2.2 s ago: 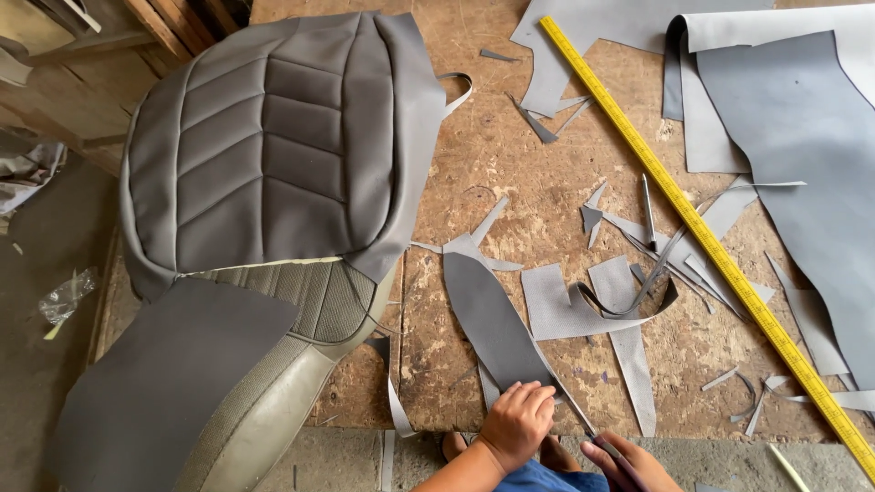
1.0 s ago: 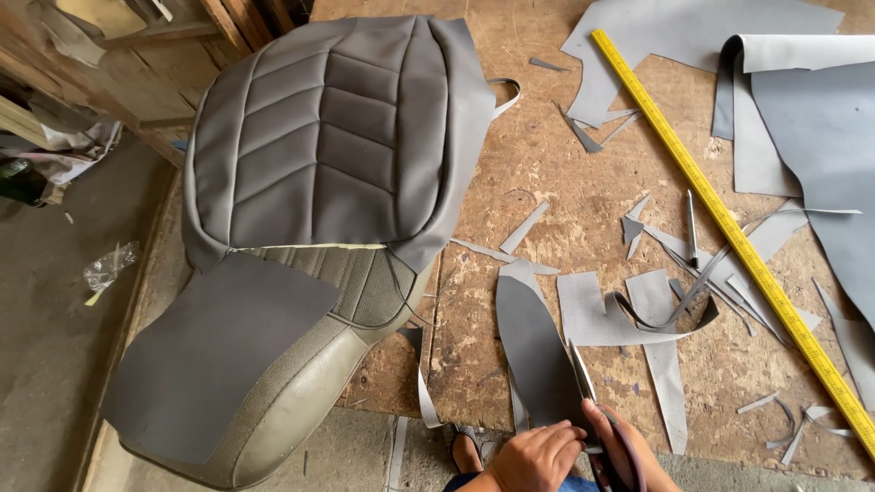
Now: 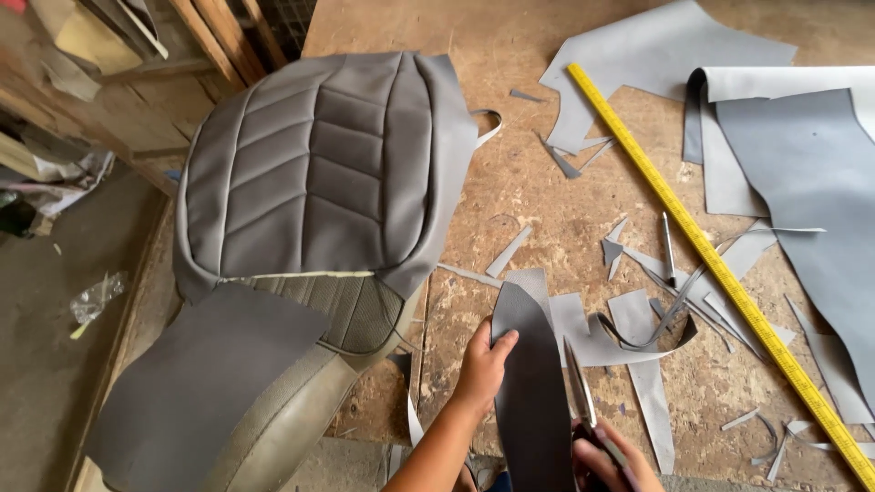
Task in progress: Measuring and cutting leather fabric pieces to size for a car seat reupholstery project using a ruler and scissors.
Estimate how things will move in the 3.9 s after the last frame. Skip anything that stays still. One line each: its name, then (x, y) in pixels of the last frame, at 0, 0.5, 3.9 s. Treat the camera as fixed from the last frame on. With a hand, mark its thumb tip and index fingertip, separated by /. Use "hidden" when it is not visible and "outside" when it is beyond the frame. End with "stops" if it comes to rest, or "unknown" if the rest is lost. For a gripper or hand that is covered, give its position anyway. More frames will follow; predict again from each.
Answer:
large scissors with maroon handles: (588, 424) (613, 392) (692, 379)
dark grey curved leather pattern piece: (530, 390) (569, 359) (539, 420)
light grey square-ended leather piece: (529, 287) (583, 274) hidden
left hand: (513, 332)/(517, 319) (553, 338)/(556, 312) (513, 445)/(539, 392)
right hand: (578, 457)/(586, 422) (607, 433)/(587, 381) (678, 435)/(645, 384)

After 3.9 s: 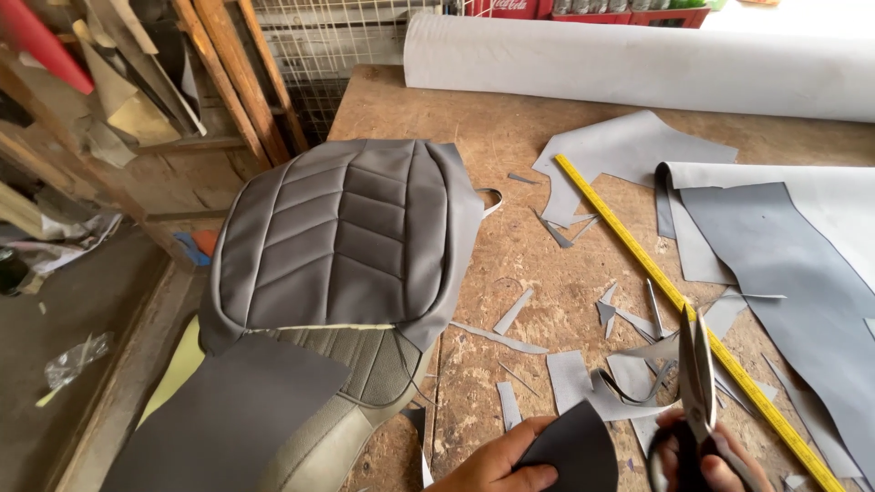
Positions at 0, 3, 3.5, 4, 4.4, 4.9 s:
large scissors with maroon handles: (700, 417) outside outside outside (646, 376) (600, 369)
dark grey curved leather pattern piece: (574, 451) outside outside outside (564, 417) (552, 419)
long pointed grey leather strip: hidden (747, 311) outside (601, 344) (629, 339) (628, 331)
left hand: (554, 472)/(570, 428) (721, 349)/(720, 327) outside (518, 451)/(510, 429) (499, 478)/(497, 459) (514, 483)/(506, 476)
right hand: (695, 467)/(659, 427) outside unknown

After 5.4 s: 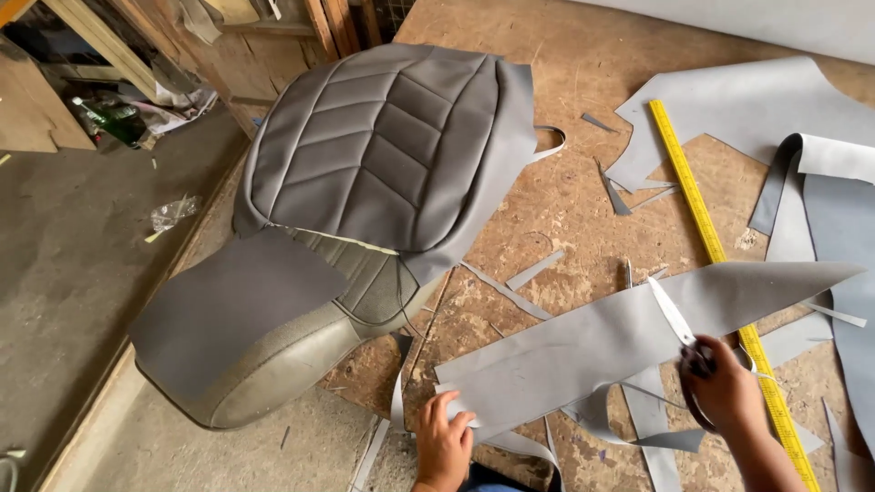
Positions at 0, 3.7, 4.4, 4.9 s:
large scissors with maroon handles: (692, 348) (769, 415) stops
dark grey curved leather pattern piece: (540, 372) (523, 384) (540, 390) (544, 400)
long pointed grey leather strip: (636, 328) (615, 333) (639, 338) (632, 339)
marking pen: (629, 273) (629, 273) (674, 266) (824, 281)
left hand: (464, 424)/(470, 415) (466, 418)/(466, 404) (459, 415)/(462, 400) (477, 426)/(478, 405)
right hand: (680, 363)/(698, 340) (821, 370)/(820, 355) (675, 243)/(680, 246) (818, 287)/(823, 286)

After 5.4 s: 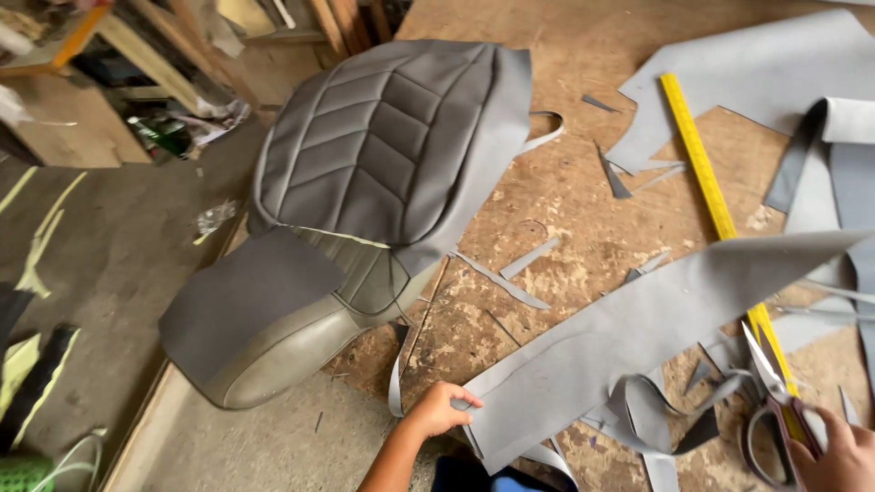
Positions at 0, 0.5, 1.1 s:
large scissors with maroon handles: (782, 399) (764, 407) outside
dark grey curved leather pattern piece: (540, 392) (545, 397) (558, 422)
long pointed grey leather strip: (643, 321) (626, 330) (621, 350)
left hand: (471, 419)/(482, 407) (476, 420)/(497, 415) (500, 454)/(511, 451)
right hand: (785, 442)/(817, 402) (745, 436)/(799, 414) outside

